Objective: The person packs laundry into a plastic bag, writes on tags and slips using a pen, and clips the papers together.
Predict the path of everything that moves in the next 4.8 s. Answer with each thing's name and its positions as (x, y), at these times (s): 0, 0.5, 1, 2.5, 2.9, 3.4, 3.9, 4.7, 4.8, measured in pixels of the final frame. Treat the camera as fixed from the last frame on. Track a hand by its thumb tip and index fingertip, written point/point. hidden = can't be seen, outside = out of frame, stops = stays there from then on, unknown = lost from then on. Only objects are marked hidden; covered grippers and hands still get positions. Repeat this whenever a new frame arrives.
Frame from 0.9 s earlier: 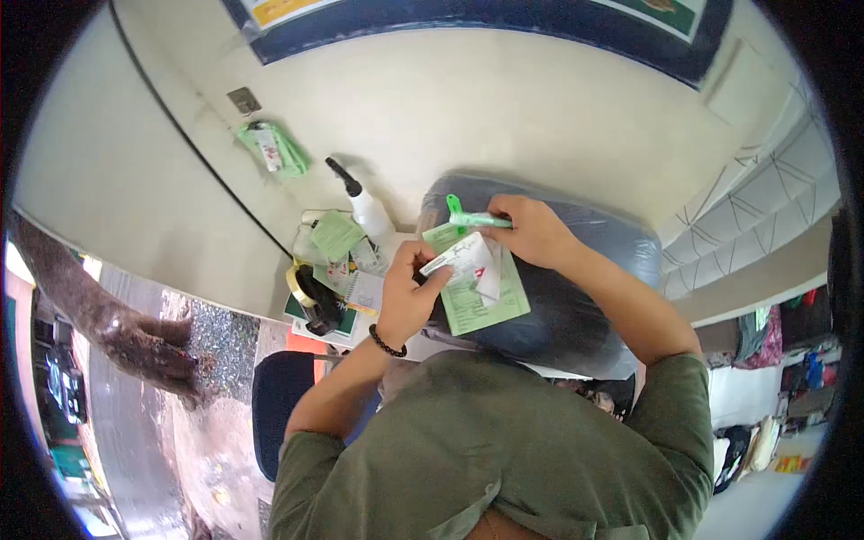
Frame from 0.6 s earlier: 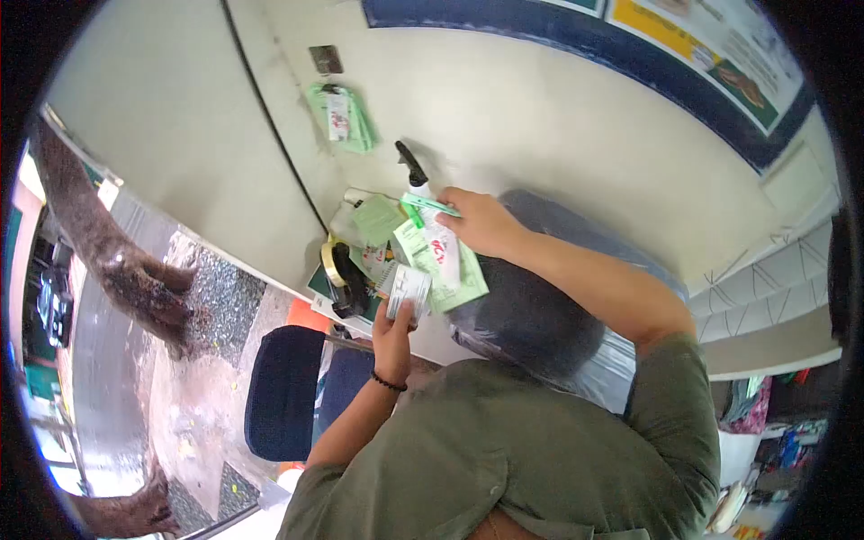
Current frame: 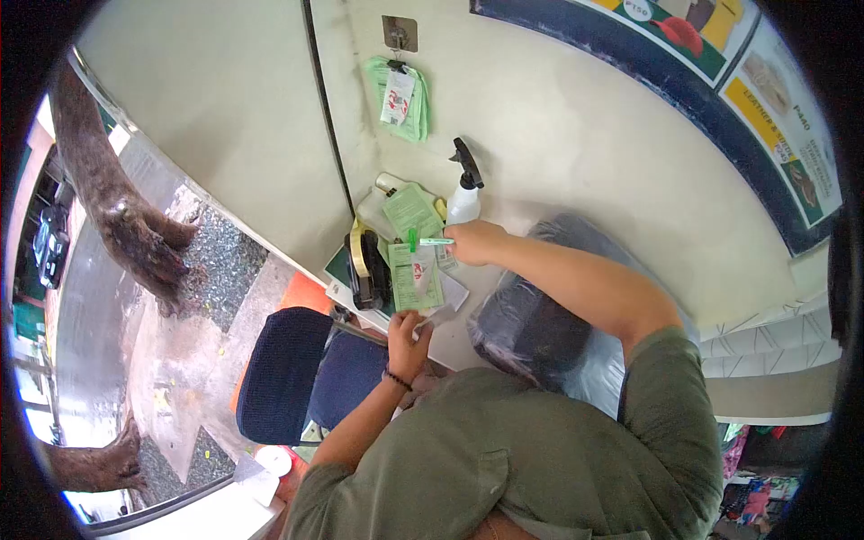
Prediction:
green paper slips with green clip: (416, 274) (421, 266) (404, 214) stops
green and white pen: (435, 242) (426, 219) (433, 207) hidden hidden hidden hidden hidden hidden
white printed label: (420, 328) hidden hidden (521, 388) (526, 401) (502, 408) (500, 415) (479, 403) (469, 404)
left hand: (429, 327)/(424, 320) (410, 257)/(405, 255) (382, 208)/(380, 200) (479, 400)/(484, 398) (481, 406)/(486, 403) (456, 420)/(455, 414) (450, 422)/(446, 420) (440, 415)/(440, 412) (436, 409)/(439, 409)
right hand: (446, 251)/(451, 243) (442, 225)/(442, 219) (449, 216)/(447, 211) (491, 403)/(491, 397) (494, 407)/(498, 403) (474, 416)/(473, 413) (470, 413)/(470, 411) (457, 416)/(458, 404) (461, 420)/(479, 401)

